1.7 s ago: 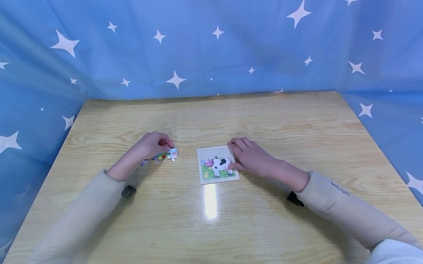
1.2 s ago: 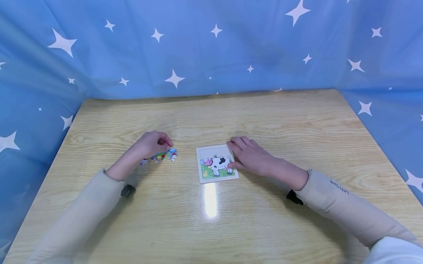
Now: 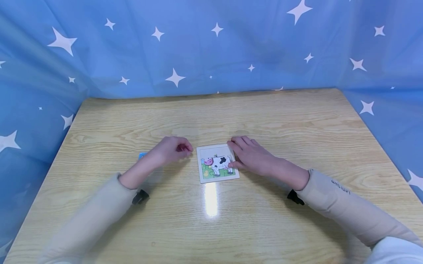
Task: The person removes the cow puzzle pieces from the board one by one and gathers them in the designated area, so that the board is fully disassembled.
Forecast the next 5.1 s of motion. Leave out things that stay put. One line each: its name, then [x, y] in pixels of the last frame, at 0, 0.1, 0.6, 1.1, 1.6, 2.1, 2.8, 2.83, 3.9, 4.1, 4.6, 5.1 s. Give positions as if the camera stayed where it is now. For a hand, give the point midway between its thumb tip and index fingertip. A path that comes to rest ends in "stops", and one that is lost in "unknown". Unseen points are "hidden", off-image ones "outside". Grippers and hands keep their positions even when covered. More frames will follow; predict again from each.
left hand: [195, 154] [196, 155] [206, 161] [210, 163] stops
right hand: [233, 155] [233, 155] [231, 155] [229, 159] [226, 160] [227, 160] [227, 161] [227, 161] [228, 161] [228, 161] [227, 162] [229, 169]

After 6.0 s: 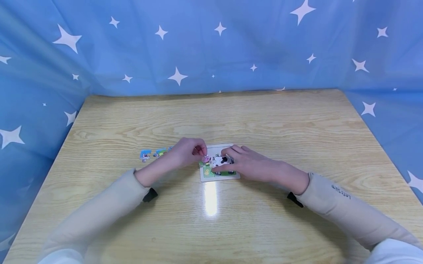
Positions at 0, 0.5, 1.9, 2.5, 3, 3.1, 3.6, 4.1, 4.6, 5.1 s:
pink cow snout puzzle piece: [205, 160] [194, 160] [163, 166] [154, 167] [147, 168] [146, 168] stops
left hand: [209, 159] [197, 157] [167, 162] [158, 163] [150, 163] [150, 163] [147, 163] [146, 161] [144, 160] [149, 159]

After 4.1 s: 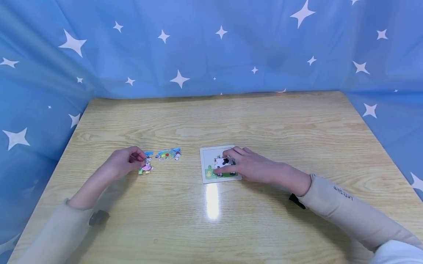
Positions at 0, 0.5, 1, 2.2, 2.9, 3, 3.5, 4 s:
left hand: [148, 163] [146, 162] [151, 160] [183, 167] [195, 163] [198, 162] [207, 159] [215, 161]
right hand: [233, 171] [233, 171] [233, 171] [232, 164] [233, 162] stops

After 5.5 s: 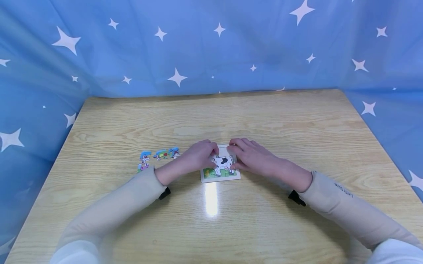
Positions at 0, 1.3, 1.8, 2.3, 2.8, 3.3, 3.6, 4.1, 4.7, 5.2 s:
white cow torso puzzle piece: [219, 161] [219, 162] [214, 162] [201, 162] [188, 163] [176, 164] [171, 165] [164, 167] [159, 168] [157, 170]
left hand: [221, 162] [222, 159] [217, 155] [204, 155] [191, 156] [181, 157] [176, 157] [168, 160] [162, 161] [163, 161]

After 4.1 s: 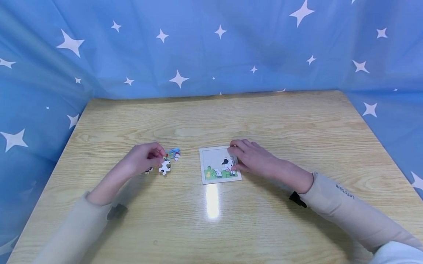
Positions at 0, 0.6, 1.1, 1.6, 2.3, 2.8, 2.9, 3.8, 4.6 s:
left hand: [169, 160] [163, 162] [164, 162] [163, 161] [179, 161] [191, 162] [193, 163] [216, 166] [225, 164]

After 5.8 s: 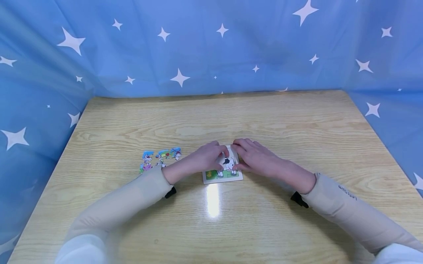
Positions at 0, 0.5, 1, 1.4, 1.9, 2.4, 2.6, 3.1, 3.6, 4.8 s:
black-spotted cow rump puzzle piece: [229, 161] [230, 161] [229, 160] [228, 159] [220, 159] [211, 159] [208, 160] [200, 159] [193, 160] [177, 167]
left hand: [230, 165] [230, 165] [233, 159] [230, 157] [223, 156] [214, 156] [211, 156] [203, 155] [195, 156] [180, 163]

